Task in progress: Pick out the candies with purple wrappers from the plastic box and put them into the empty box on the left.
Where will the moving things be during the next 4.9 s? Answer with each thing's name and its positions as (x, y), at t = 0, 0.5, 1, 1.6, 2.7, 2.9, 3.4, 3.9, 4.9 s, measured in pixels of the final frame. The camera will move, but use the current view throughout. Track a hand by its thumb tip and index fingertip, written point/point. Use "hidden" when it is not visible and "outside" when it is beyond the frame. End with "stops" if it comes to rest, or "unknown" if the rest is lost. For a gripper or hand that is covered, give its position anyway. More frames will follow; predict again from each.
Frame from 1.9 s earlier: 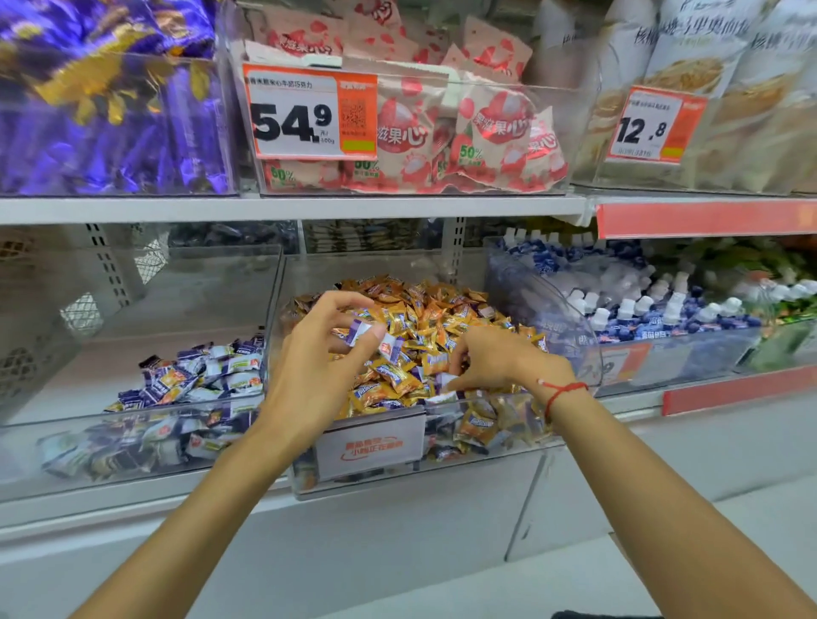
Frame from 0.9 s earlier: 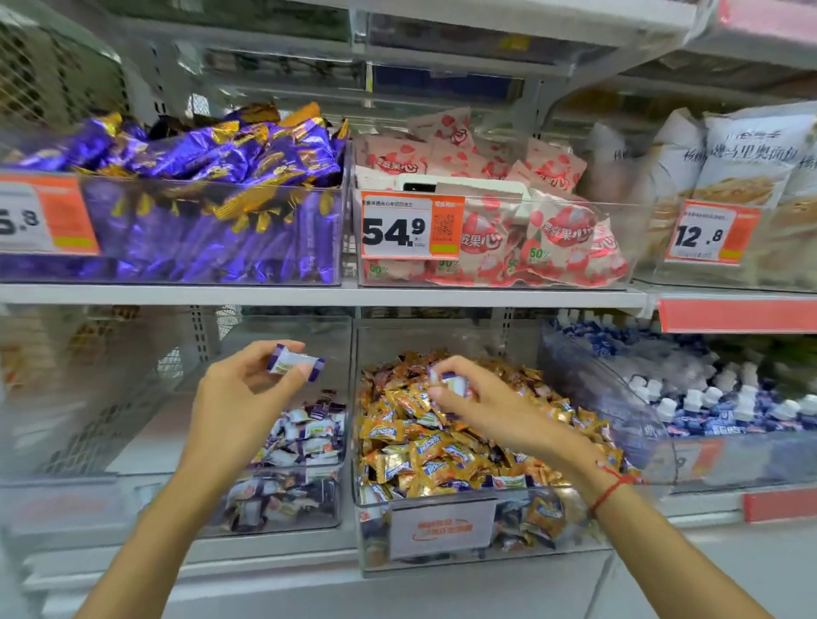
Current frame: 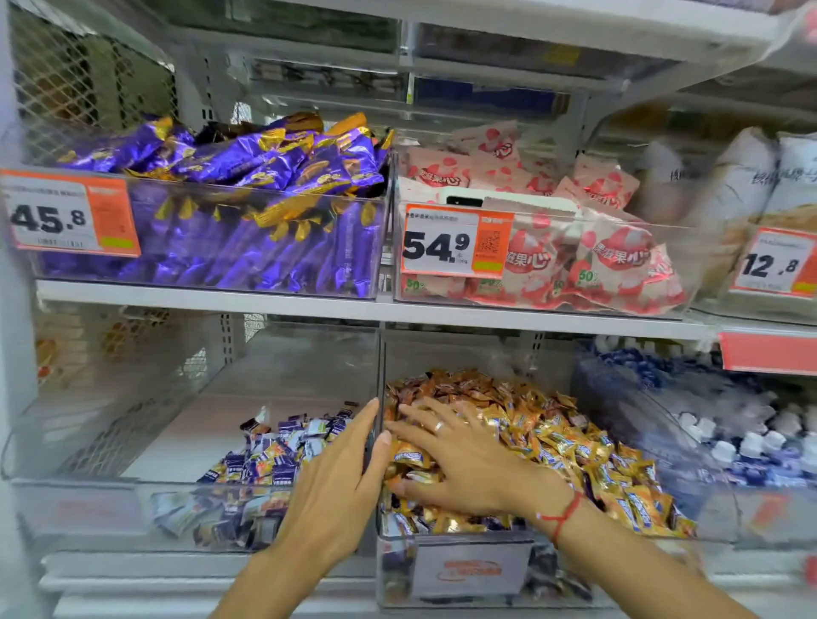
purple and white wrapped candy: hidden hidden hidden (450, 433) (430, 395) (444, 397) (431, 398) (456, 394) (362, 396)
purple and white wrapped candy: hidden hidden hidden hidden hidden hidden hidden (503, 417) (387, 407)
left hand: (390, 428)/(380, 384) (384, 426)/(378, 383) (389, 421)/(378, 381) (396, 419)/(387, 381) (427, 381)/(437, 380) (440, 396)/(446, 394) (437, 399)/(436, 392) (456, 392)/(470, 393) (388, 380)/(396, 391)
right hand: (391, 484)/(383, 421) (497, 445)/(474, 410) (486, 438)/(449, 430) (450, 439)/(443, 432) (469, 442)/(442, 440) (499, 479)/(465, 465) (531, 444)/(508, 421) (495, 424)/(491, 409) (464, 418)/(460, 415)

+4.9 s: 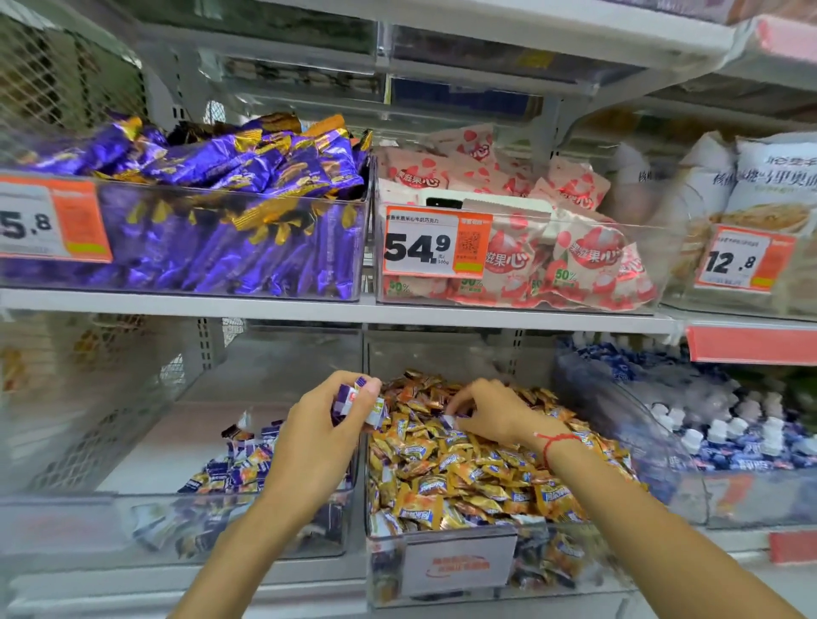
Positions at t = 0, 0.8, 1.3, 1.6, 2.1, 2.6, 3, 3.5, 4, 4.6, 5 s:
purple and white wrapped candy: (347, 398) (316, 409) hidden hidden hidden hidden hidden hidden hidden hidden hidden
purple and white wrapped candy: (373, 408) (346, 420) hidden hidden hidden hidden hidden hidden hidden hidden hidden
purple and white wrapped candy: (451, 419) (453, 382) hidden hidden hidden hidden hidden hidden hidden hidden hidden
purple and white wrapped candy: hidden hidden hidden hidden hidden (477, 391) (414, 361) (404, 370) (446, 396) (271, 402) hidden
left hand: (373, 382)/(381, 392) (345, 379)/(358, 409) (292, 380)/(299, 392) (417, 397)/(436, 381) (466, 464)/(473, 446) (478, 402)/(492, 376) (419, 369)/(430, 357) (409, 376)/(421, 368) (448, 403)/(461, 397) (287, 390)/(287, 382) (359, 405)/(363, 382)
right hand: (448, 416)/(444, 413) (438, 390)/(447, 377) (332, 406)/(320, 394) (497, 426)/(482, 412) (486, 413)/(472, 396) (477, 393)/(472, 384) (440, 416)/(460, 404) (463, 431)/(437, 406) (500, 409)/(495, 394) (290, 391)/(285, 386) (431, 369)/(422, 364)

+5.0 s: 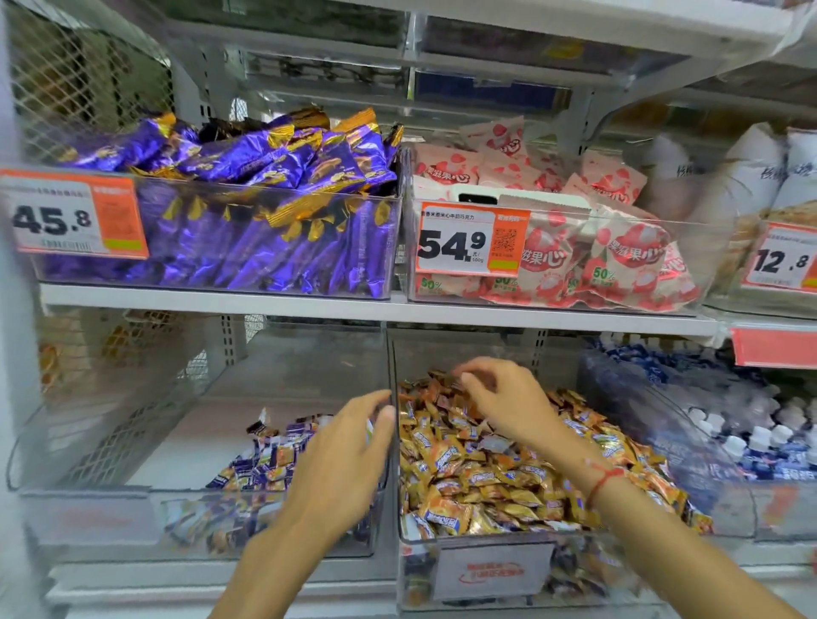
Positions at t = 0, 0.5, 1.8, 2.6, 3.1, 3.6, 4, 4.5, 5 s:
purple and white wrapped candy: hidden (502, 431) (430, 395) (402, 382) (391, 399) hidden hidden hidden hidden
purple and white wrapped candy: hidden hidden (471, 388) (419, 401) (404, 424) hidden hidden hidden hidden
purple and white wrapped candy: hidden hidden hidden (485, 435) (508, 382) hidden hidden hidden hidden
left hand: (390, 405)/(393, 381) (415, 420)/(410, 389) (428, 393)/(422, 350) (422, 378)/(419, 352) (405, 396)/(409, 378) (299, 418)/(284, 397) (426, 413)/(409, 376) (413, 419)/(390, 371) (418, 422)/(391, 372)
right hand: (460, 369)/(449, 363) (496, 437)/(488, 425) (482, 386)/(484, 382) (481, 431)/(491, 425) (500, 390)/(502, 382) (342, 407)/(331, 378) (500, 392)/(487, 382) (437, 393)/(439, 376) (501, 433)/(463, 419)

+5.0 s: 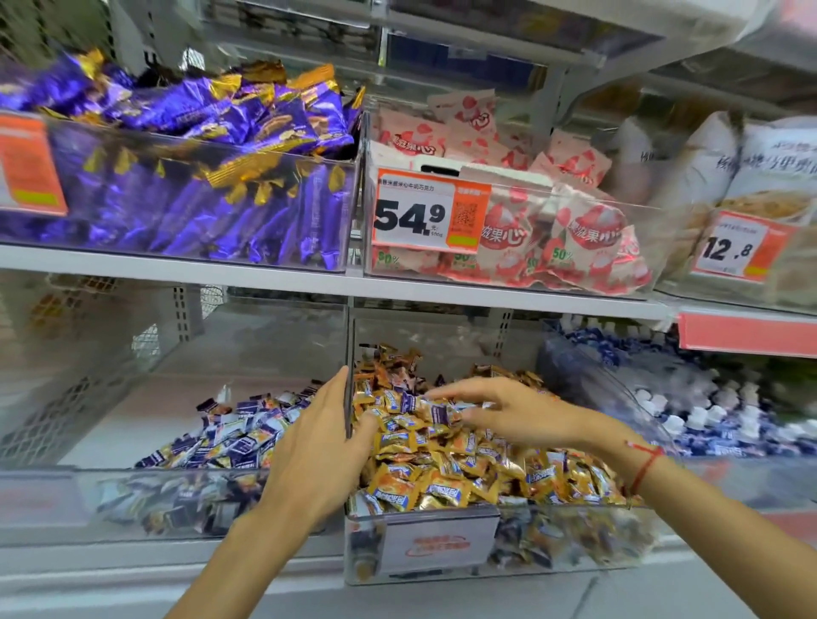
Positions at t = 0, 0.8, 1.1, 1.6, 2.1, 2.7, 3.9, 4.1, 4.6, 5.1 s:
purple and white wrapped candy: (443, 413) (407, 368) (339, 356) hidden hidden hidden hidden hidden hidden hidden
left hand: (371, 400)/(347, 349) (400, 375)/(395, 334) (347, 354)/(353, 343) (316, 364)/(321, 352) (354, 384)/(347, 361) (443, 401)/(458, 377) (280, 369)/(278, 350) (369, 371)/(389, 353) (497, 422)/(499, 402) (421, 405)/(429, 363)
right hand: (456, 411)/(418, 397) (407, 382)/(410, 370) (375, 363)/(373, 353) (416, 348)/(395, 335) (387, 401)/(384, 393) (490, 383)/(474, 359) (318, 389)/(310, 365) (453, 400)/(436, 388) (512, 465)/(511, 413) (524, 383)/(505, 379)

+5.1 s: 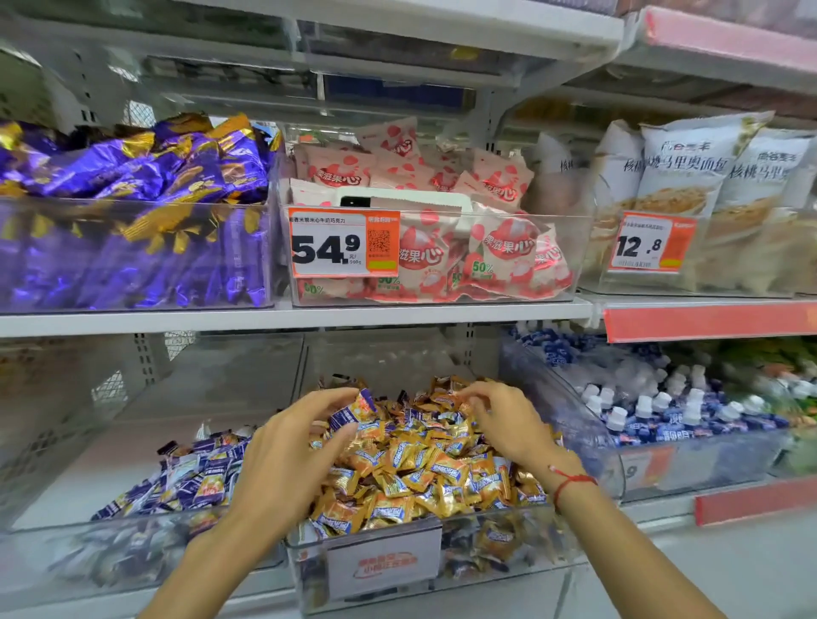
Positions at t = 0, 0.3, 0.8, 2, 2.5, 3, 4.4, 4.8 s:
purple and white wrapped candy: (354, 411) (346, 414) (331, 407) hidden hidden hidden hidden hidden
purple and white wrapped candy: hidden (416, 416) (435, 406) (292, 380) hidden hidden hidden hidden
purple and white wrapped candy: hidden hidden hidden hidden hidden hidden (397, 395) (221, 391)
left hand: (359, 427)/(363, 385) (353, 429)/(356, 390) (337, 421)/(339, 383) (194, 384)/(204, 369) (303, 428)/(304, 386) (302, 423)/(307, 387) (413, 396)/(412, 382) (239, 385)/(236, 373)
right hand: (472, 392)/(456, 390) (425, 419)/(406, 406) (428, 384)/(410, 374) (292, 379)/(293, 383) (403, 381)/(401, 375) (404, 437)/(400, 431) (492, 417)/(477, 406) (313, 413)/(295, 403)

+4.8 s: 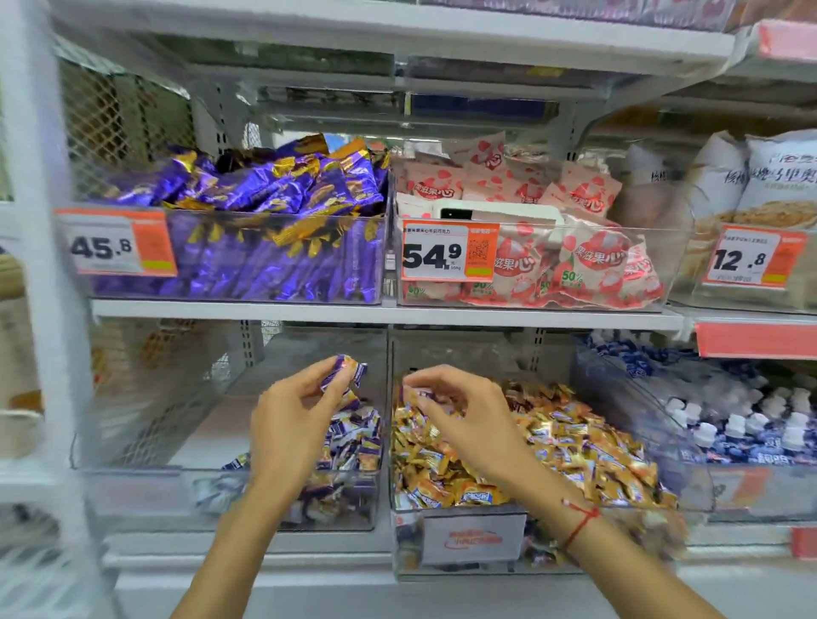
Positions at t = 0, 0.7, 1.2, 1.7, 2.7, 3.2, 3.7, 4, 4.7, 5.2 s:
purple and white wrapped candy: hidden hidden hidden (466, 432) (460, 383) (374, 386) (384, 380) (352, 386) hidden hidden
purple and white wrapped candy: hidden hidden hidden hidden hidden (445, 420) (394, 386) (360, 373) (338, 402) (359, 377)
left hand: (358, 369)/(355, 359) (395, 416)/(391, 381) (397, 418)/(395, 384) (396, 419)/(396, 384) (474, 389)/(481, 369) (380, 384)/(386, 390) (381, 376)/(403, 385) (362, 364)/(373, 384) (350, 393)/(354, 402) (370, 370)/(375, 383)
right hand: (415, 398)/(402, 388) (438, 480)/(414, 434) (420, 442)/(408, 403) (488, 425)/(472, 404) (482, 378)/(472, 376) (437, 426)/(443, 429) (397, 391)/(394, 383) (409, 380)/(391, 368) (433, 436)/(416, 425) (412, 441)/(404, 418)

